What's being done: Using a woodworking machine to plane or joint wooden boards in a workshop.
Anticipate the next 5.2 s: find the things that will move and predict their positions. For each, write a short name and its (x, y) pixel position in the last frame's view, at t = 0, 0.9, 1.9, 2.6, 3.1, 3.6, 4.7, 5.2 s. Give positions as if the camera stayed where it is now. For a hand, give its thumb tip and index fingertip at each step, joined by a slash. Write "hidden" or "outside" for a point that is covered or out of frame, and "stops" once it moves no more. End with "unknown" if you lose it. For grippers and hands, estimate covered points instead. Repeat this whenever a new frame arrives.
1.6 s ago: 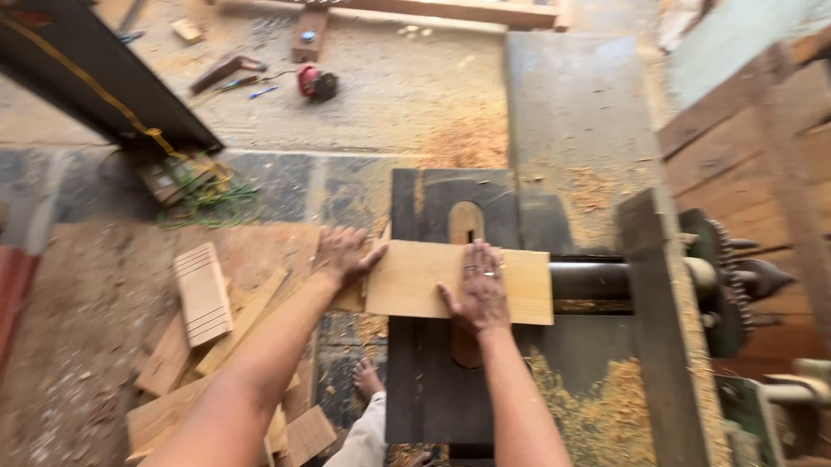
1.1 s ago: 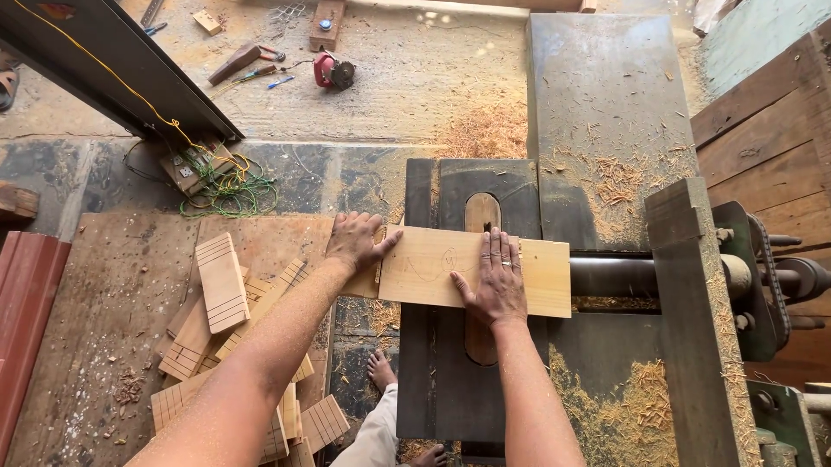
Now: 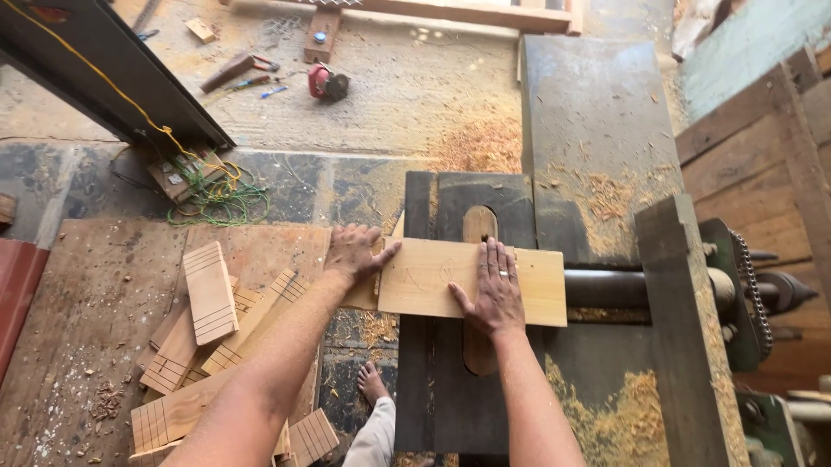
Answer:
light wooden board with guide piece: (461, 282) (463, 274) (462, 264) (460, 256) (446, 263) (434, 394) (481, 307) (483, 297)
left hand: (397, 246)/(374, 245) (398, 241)/(376, 237) (397, 232)/(377, 228) (391, 229)/(369, 230) (376, 249)/(354, 255) (368, 359)/(345, 341) (423, 270)/(398, 262) (422, 261)/(393, 258)
right hand: (450, 282)/(487, 241) (451, 276)/(488, 235) (450, 268)/(486, 227) (449, 260)/(481, 216) (439, 264)/(466, 214) (426, 404)/(468, 354) (480, 304)/(520, 269) (482, 294)/(522, 259)

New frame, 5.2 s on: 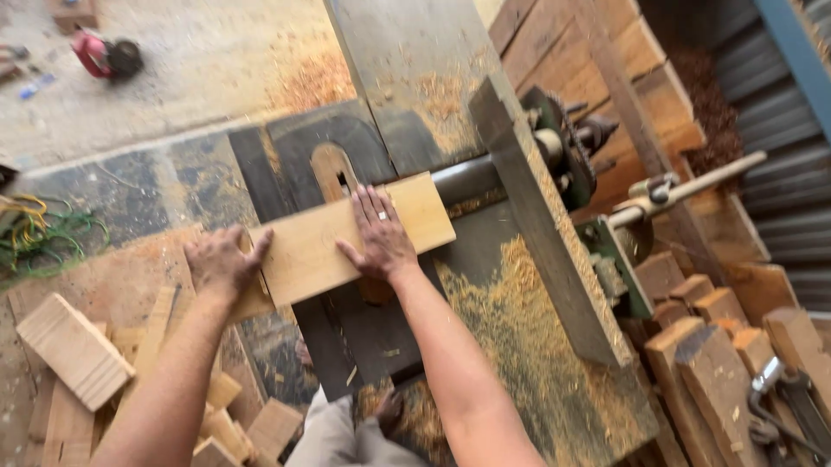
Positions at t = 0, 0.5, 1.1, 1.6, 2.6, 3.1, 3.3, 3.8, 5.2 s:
light wooden board with guide piece: (344, 241) (339, 234) (343, 223) (352, 216) (350, 205) (360, 315) (369, 316) (364, 296) (355, 257)
left hand: (269, 235)/(241, 244) (271, 228)/(242, 242) (271, 217)/(245, 231) (281, 216)/(250, 229) (275, 213)/(250, 235) (286, 318)/(262, 318) (297, 309)/(270, 305) (303, 290)/(269, 301) (291, 255)/(256, 272)
right hand: (337, 241)/(359, 190) (337, 235)/(357, 188) (343, 221)/(363, 170) (351, 219)/(369, 168) (350, 207)/(363, 157) (354, 320)/(380, 263) (363, 313)/(390, 262) (361, 287)/(386, 241) (358, 253)/(368, 217)

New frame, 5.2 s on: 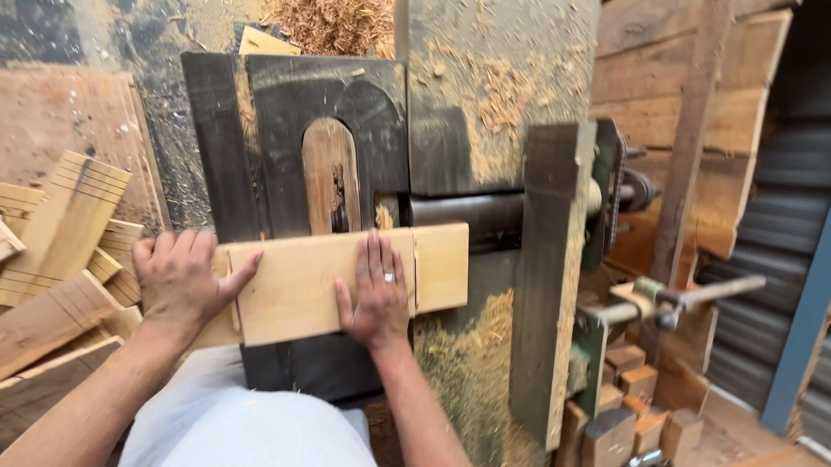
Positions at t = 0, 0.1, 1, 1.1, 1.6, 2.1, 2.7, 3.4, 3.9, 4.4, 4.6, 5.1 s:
light wooden board with guide piece: (335, 284) (337, 287) (350, 283) (351, 283) (350, 278) (358, 269) (362, 265) (365, 261) (367, 256) (365, 250) (368, 249) (348, 241)
left hand: (257, 259)/(208, 259) (256, 252)/(208, 259) (250, 235)/(209, 257) (249, 233)/(209, 256) (250, 231)/(209, 251) (251, 226)/(214, 239) (251, 224)/(216, 239) (253, 221)/(216, 235) (252, 217)/(218, 234) (252, 210)/(217, 226) (254, 209)/(219, 217) (227, 244)/(203, 251)
right hand: (340, 281)/(369, 239) (342, 282)/(372, 240) (346, 291)/(381, 249) (347, 289)/(381, 248) (347, 290)/(384, 245) (351, 291)/(390, 243) (354, 289)/(393, 240) (355, 287)/(395, 236) (357, 285)/(396, 232) (357, 280)/(397, 226) (358, 279)/(400, 225) (351, 245)/(385, 209)

